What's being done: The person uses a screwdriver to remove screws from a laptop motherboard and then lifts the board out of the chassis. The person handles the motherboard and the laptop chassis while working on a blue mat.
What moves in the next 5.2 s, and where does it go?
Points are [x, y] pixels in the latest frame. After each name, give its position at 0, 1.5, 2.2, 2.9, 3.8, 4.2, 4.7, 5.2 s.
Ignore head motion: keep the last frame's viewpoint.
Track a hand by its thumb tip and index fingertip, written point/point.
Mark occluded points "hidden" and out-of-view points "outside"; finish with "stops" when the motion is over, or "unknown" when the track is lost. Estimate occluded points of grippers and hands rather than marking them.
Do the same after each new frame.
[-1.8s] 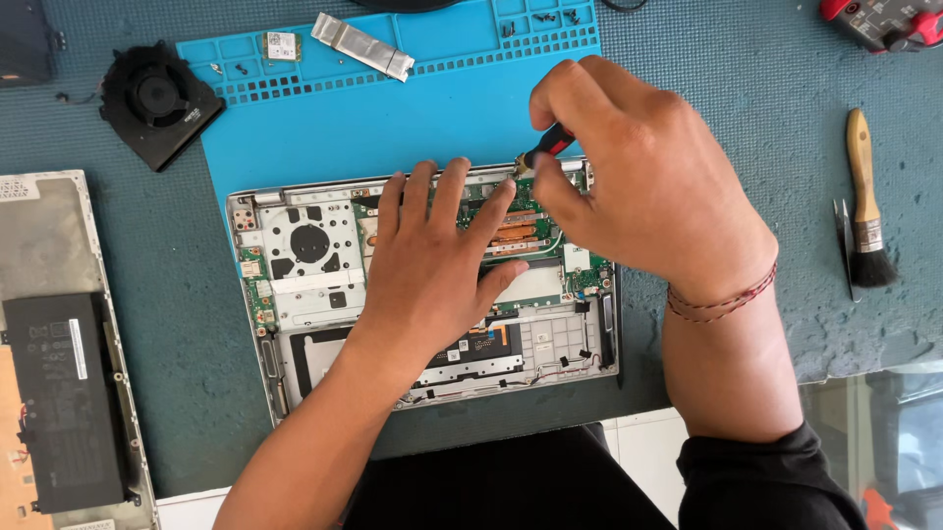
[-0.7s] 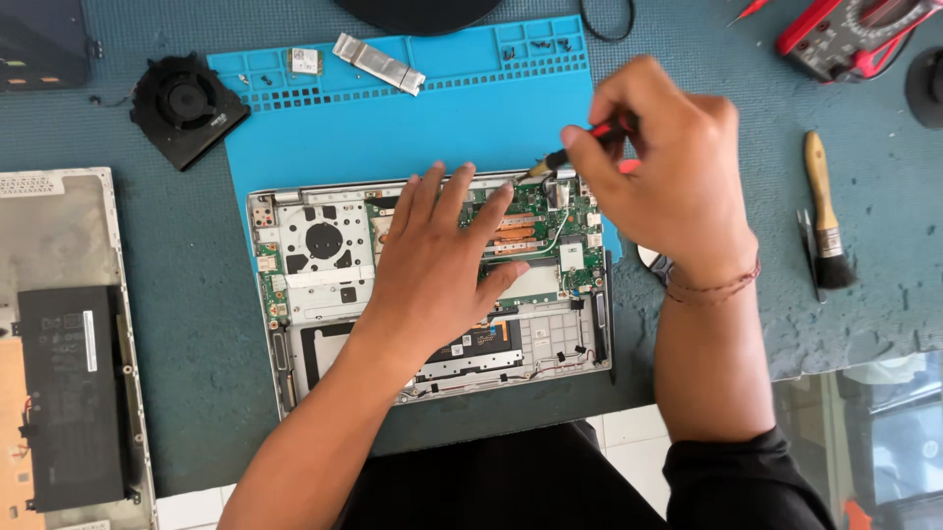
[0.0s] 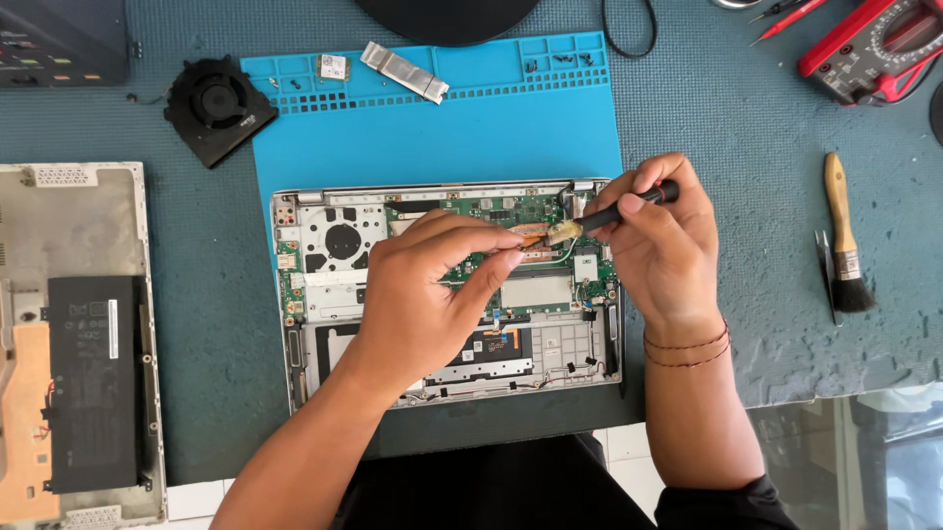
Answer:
black and red screwdriver: [604, 216] [602, 234] [604, 235] [605, 235] [690, 221] [676, 222] [671, 235] [650, 238]
left hand: [511, 253]/[519, 243] [530, 259]/[533, 223] [528, 259]/[533, 233] [516, 247]/[525, 224] [598, 329]/[589, 281] [609, 353]/[606, 281] stops
right hand: [627, 198]/[645, 189] [625, 220]/[644, 213] [622, 227]/[642, 215] [616, 239]/[653, 227] [688, 187]/[716, 208] [677, 181]/[696, 207] [642, 200]/[682, 246] [641, 227]/[647, 227]

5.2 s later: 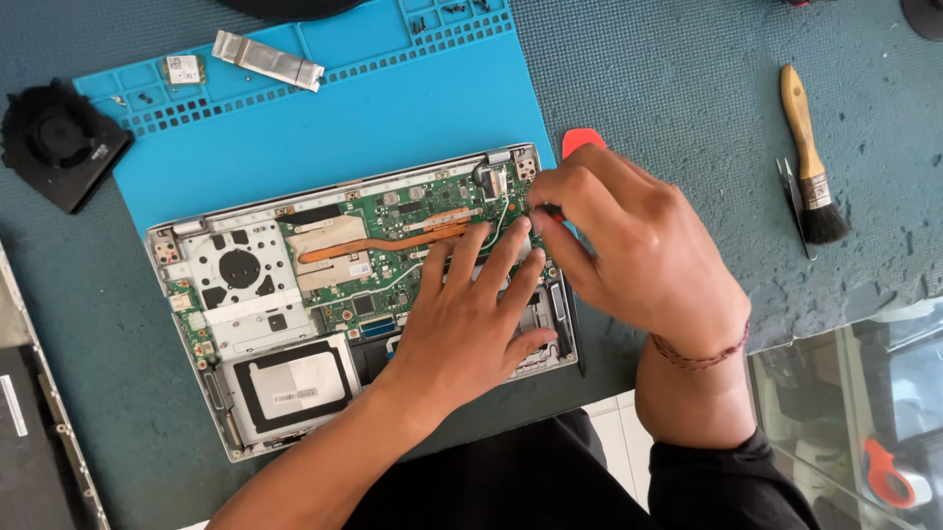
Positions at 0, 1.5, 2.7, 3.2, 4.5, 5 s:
black and red screwdriver: [554, 213] [587, 200] [583, 198] [595, 196] [610, 185] [549, 198]
left hand: [555, 335]/[537, 255] [549, 333]/[531, 259] [527, 316]/[511, 241] [525, 314]/[509, 240] [530, 316]/[510, 239] [463, 285]/[451, 253]
right hand: [542, 203]/[547, 202] [594, 201]/[595, 183] [553, 195]/[580, 184] [540, 199]/[584, 177] [616, 162]/[637, 157] [567, 160]/[581, 161]

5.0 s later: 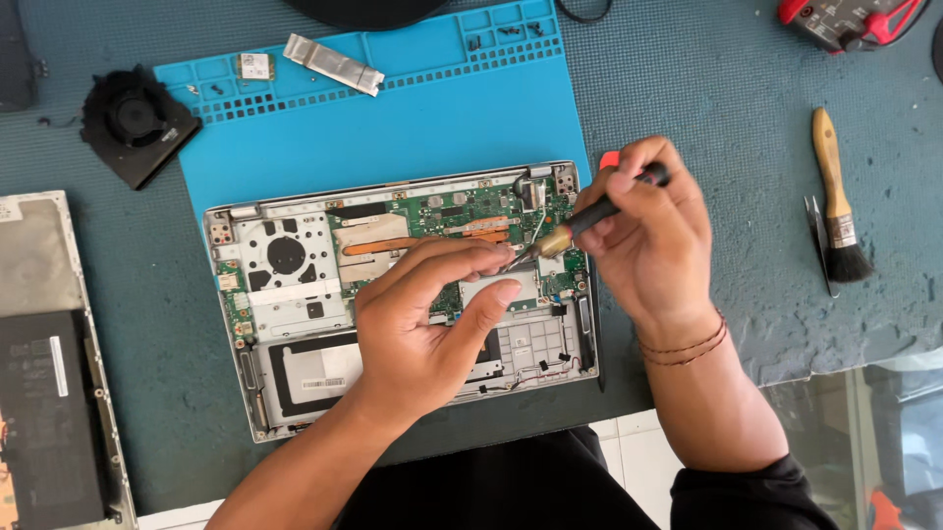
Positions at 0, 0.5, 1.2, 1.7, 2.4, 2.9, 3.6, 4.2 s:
black and red screwdriver: [592, 215] [592, 210] [585, 222] [571, 231] [553, 244] [600, 133] [587, 133] [597, 122]
left hand: [513, 287]/[503, 257] [477, 261]/[480, 250] [482, 272]/[484, 260] [491, 261]/[489, 250] [465, 247]/[468, 240] [486, 257]/[478, 215] [504, 264]/[487, 214] [485, 208]/[521, 192]
right hand: [613, 180]/[627, 183] [613, 179]/[629, 185] [609, 186]/[628, 200] [591, 178]/[613, 220] [531, 261]/[539, 237] [591, 136]/[604, 119] [582, 146]/[593, 120] [571, 188]/[566, 176]

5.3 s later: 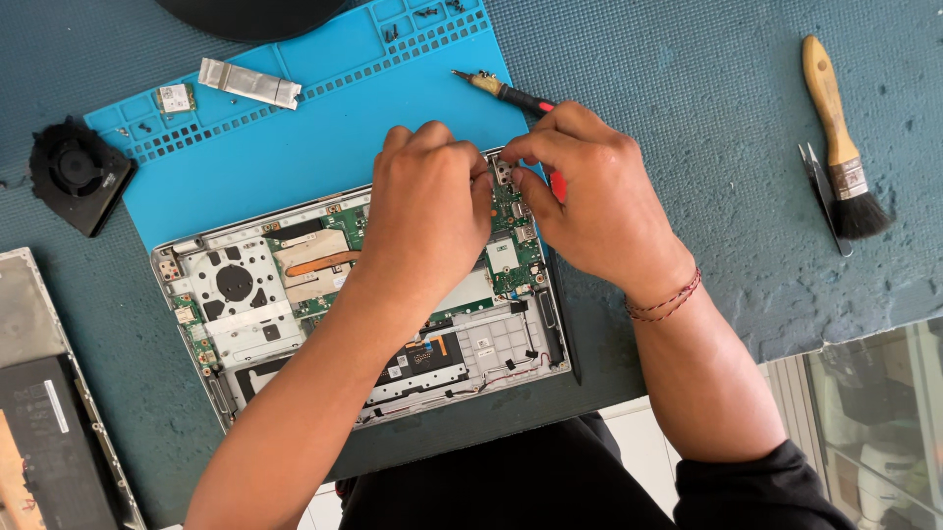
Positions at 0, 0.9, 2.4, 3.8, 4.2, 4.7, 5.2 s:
left hand: [485, 176]/[481, 187] [482, 178]/[470, 184] [450, 192]/[456, 180] [433, 190]/[454, 185] [431, 189]/[453, 190] [443, 176]/[443, 194] [449, 184]/[438, 190]
right hand: [522, 174]/[509, 160] [527, 175]/[514, 159] [477, 200]/[471, 177] [482, 205]/[472, 175] [476, 204]/[470, 177] [476, 202]/[467, 175] [471, 193]/[467, 167]

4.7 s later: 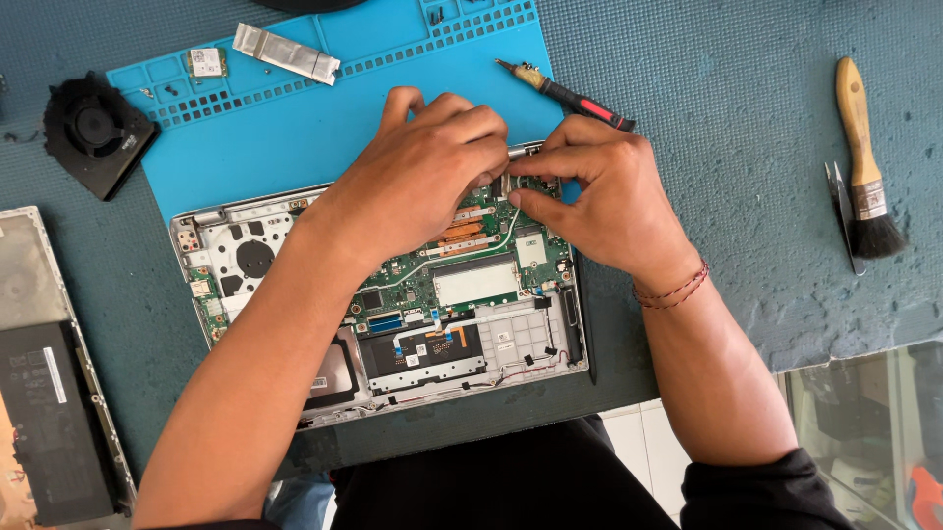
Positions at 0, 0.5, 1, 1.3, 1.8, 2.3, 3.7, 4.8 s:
left hand: [480, 165]/[479, 184] [487, 173]/[477, 179] [497, 172]/[498, 165] [494, 155]/[492, 152] [495, 173]/[491, 167] [479, 158]/[500, 149] [243, 242]/[237, 218] [129, 292]/[225, 227]
right hand: [510, 194]/[505, 166] [509, 185]/[508, 158] [513, 162]/[514, 155] [532, 148]/[524, 127] [546, 140]/[537, 120] [537, 160]/[526, 137] [569, 160]/[571, 151] [414, 358]/[396, 280]

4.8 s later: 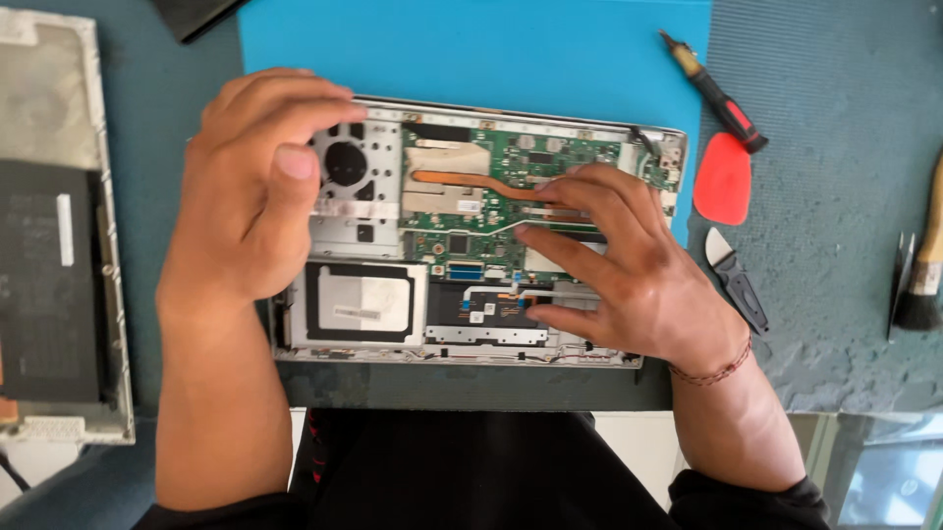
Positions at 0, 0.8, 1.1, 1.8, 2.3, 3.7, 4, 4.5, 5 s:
left hand: [293, 155]/[361, 118] [244, 174]/[352, 119] [191, 170]/[330, 113] [325, 187]/[340, 155] [392, 284]/[378, 230] [407, 202]/[384, 199] [402, 199]/[368, 205] [411, 201]/[380, 183] [421, 199]/[379, 194]
right hand: [519, 318]/[524, 231] [527, 275]/[525, 193] [536, 277]/[519, 192] [541, 275]/[522, 202] [527, 277]/[520, 202] [555, 288]/[528, 158] [558, 286]/[526, 151] [553, 283]/[524, 139] [545, 290]/[530, 142]

